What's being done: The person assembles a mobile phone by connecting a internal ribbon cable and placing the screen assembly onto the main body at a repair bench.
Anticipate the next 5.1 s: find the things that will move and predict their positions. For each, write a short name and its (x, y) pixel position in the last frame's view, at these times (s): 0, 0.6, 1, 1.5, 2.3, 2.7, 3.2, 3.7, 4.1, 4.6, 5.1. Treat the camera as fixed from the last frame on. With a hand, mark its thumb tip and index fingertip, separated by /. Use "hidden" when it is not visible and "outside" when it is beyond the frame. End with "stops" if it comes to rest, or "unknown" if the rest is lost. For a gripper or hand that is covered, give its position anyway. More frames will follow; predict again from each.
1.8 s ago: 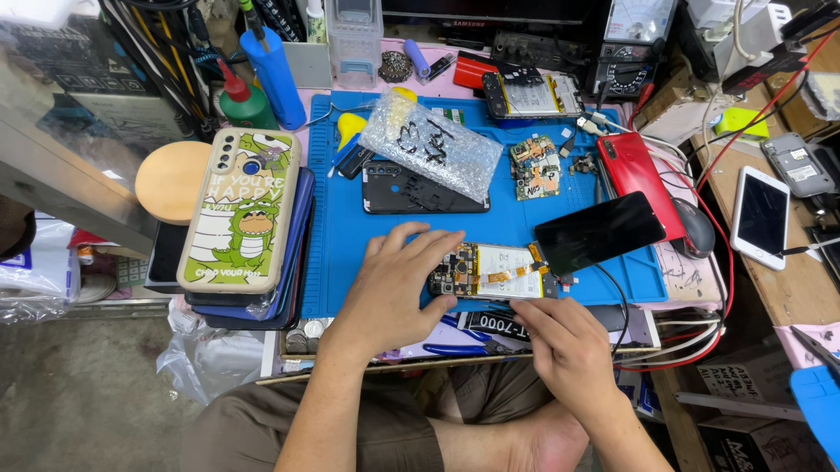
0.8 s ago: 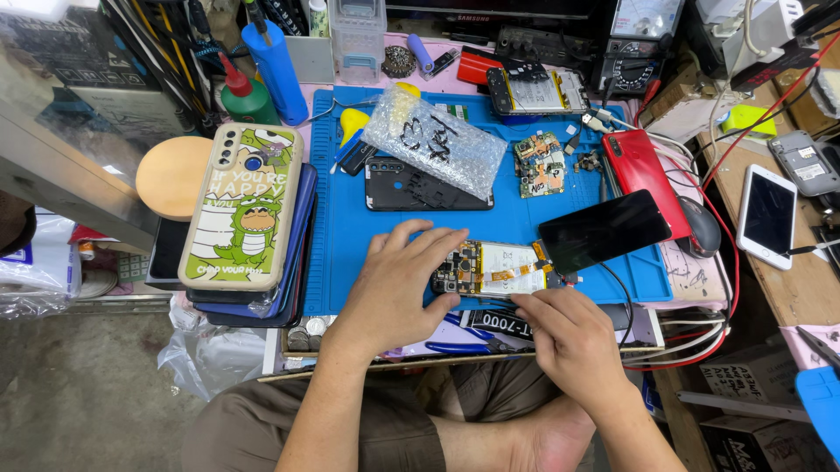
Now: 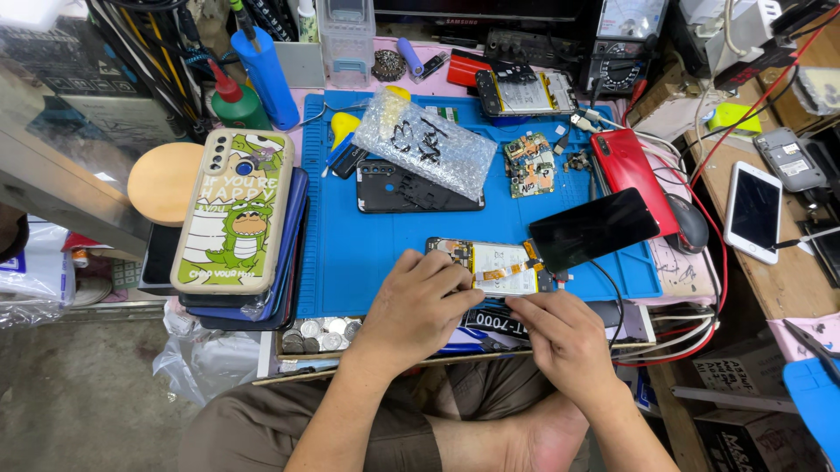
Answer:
left hand: (464, 307)/(479, 295) (466, 302)/(470, 293) (453, 293)/(450, 284) (465, 305)/(473, 296) (470, 305)/(471, 297) (455, 303)/(455, 292) (463, 302)/(471, 297) (453, 303)/(469, 289) (457, 306)/(470, 293) (451, 313)/(450, 311) (449, 304)/(453, 294)

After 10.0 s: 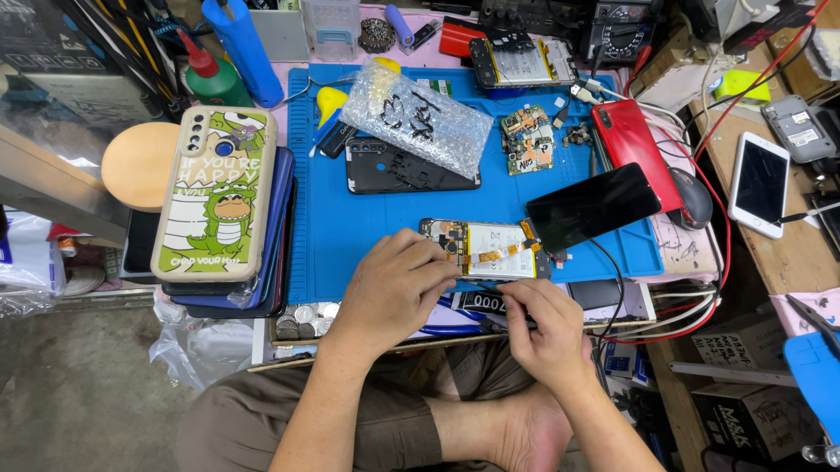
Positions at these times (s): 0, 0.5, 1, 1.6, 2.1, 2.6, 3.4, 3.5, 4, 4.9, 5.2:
black metal tweezers: (500, 287) (500, 288) (531, 295) (530, 303) (532, 302) (538, 304) (538, 305) (538, 306) (536, 305) (539, 310) (559, 297)
left hand: (453, 286)/(452, 271) (453, 286)/(452, 271) (459, 292)/(459, 279) (460, 297)/(460, 282) (457, 282)/(456, 282) (460, 284)/(454, 279) (453, 289)/(450, 271) (444, 285)/(440, 267) (442, 305)/(440, 265) (410, 255)/(399, 215) (441, 287)/(429, 208)
right hand: (510, 296)/(504, 284) (508, 295)/(504, 284) (538, 300)/(535, 277) (522, 303)/(517, 269) (525, 306)/(516, 269) (523, 303)/(516, 268) (522, 302)/(516, 267) (522, 303)/(516, 266) (521, 303)/(514, 266) (521, 310)/(530, 262) (540, 294)/(554, 257)

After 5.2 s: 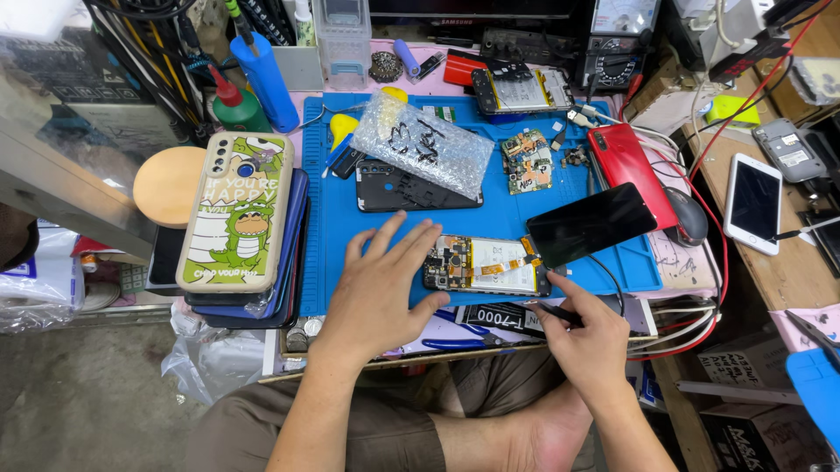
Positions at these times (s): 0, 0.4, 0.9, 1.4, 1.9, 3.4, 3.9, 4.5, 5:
black metal tweezers: (559, 312) (562, 314) (570, 304) (569, 298) (537, 310) (497, 286) (499, 290) (514, 309) (507, 327)
left hand: (446, 300)/(434, 226) (450, 292)/(443, 236) (455, 288)/(438, 234) (456, 287)/(437, 232) (454, 288)/(437, 232) (454, 290)/(438, 236) (453, 291)/(437, 236) (451, 306)/(453, 255) (476, 325)/(466, 324)
right hand: (542, 309)/(554, 274) (550, 308)/(556, 274) (553, 303)/(577, 245) (555, 298)/(559, 253) (533, 315)/(529, 289) (512, 299)/(501, 281) (506, 301)/(503, 282) (512, 317)/(515, 295) (510, 334)/(513, 314)

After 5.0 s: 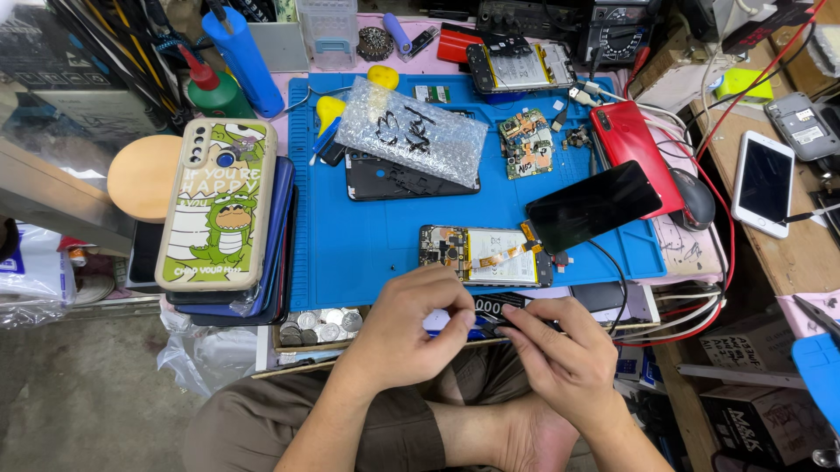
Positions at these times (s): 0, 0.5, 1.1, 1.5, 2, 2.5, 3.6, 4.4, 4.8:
black phone screen assembly: (593, 207) (593, 207) (593, 207) (593, 207) (588, 209) (588, 224) (600, 246) (603, 242) (608, 246)
black metal tweezers: (503, 319) (492, 326) (515, 305) (499, 286) hidden hidden hidden hidden (500, 301)
left hand: (470, 319)/(460, 318) (458, 405)/(436, 372) (428, 282)/(425, 239) (444, 292)/(445, 224) (446, 295)/(444, 223) (447, 291)/(439, 220) (455, 282)/(450, 234) (450, 289)/(462, 255) (453, 288)/(463, 255)
right hand: (506, 326)/(510, 306) (497, 343)/(500, 316) (524, 316)/(523, 303) (505, 298)/(506, 282) (621, 242)/(572, 184) (601, 259)/(573, 184) (603, 284)/(577, 220) (584, 267)/(589, 225) (508, 316)/(504, 291)

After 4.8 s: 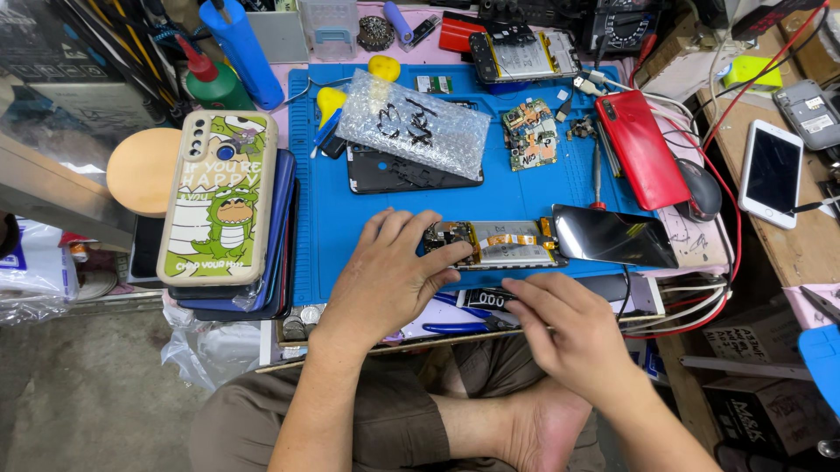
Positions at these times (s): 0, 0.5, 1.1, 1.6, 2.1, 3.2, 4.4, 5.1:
black metal tweezers: (505, 292) (496, 273) (494, 272) (492, 271) (494, 272) (488, 281) stops
right hand: (514, 308)/(509, 282) (506, 278)/(503, 269) (502, 276)/(501, 267) (504, 277)/(500, 266) (505, 279)/(504, 270) (499, 292)/(499, 278) stops

